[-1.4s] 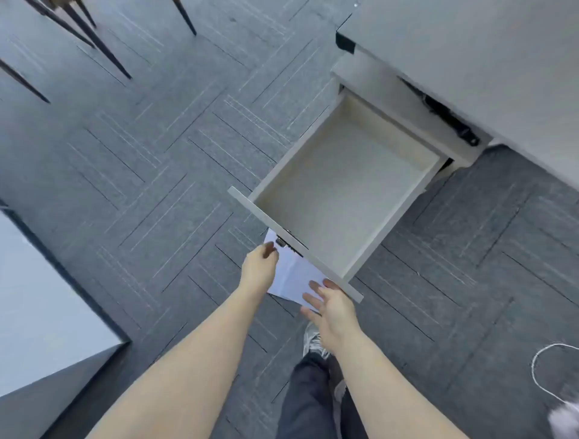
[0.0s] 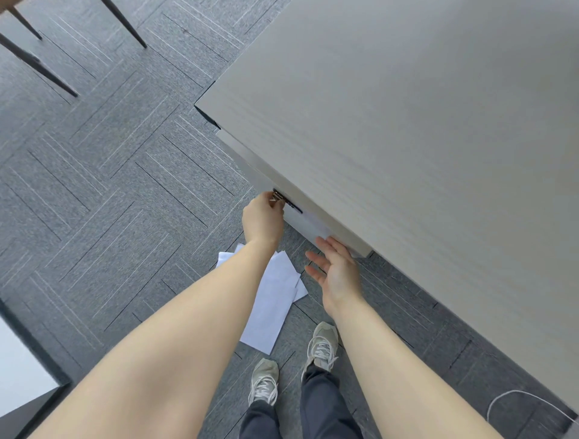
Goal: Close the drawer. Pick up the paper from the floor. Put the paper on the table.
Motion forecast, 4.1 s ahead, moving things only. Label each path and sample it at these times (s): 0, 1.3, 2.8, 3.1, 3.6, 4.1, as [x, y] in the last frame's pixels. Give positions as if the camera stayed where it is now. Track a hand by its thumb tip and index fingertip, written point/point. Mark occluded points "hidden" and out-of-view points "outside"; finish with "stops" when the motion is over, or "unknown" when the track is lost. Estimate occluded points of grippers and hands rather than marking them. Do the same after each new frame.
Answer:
stack of white paper sheets: [270, 294] [270, 294] [260, 270] [247, 240] [378, 49] [469, 88]
left hand: [278, 202]/[281, 203] [184, 306]/[185, 313] [219, 298]/[222, 289] [167, 297]/[170, 286] outside [509, 33]/outside
right hand: [325, 246]/[325, 237] [253, 327]/[257, 320] [247, 299]/[268, 295] [214, 300]/[215, 296] unknown

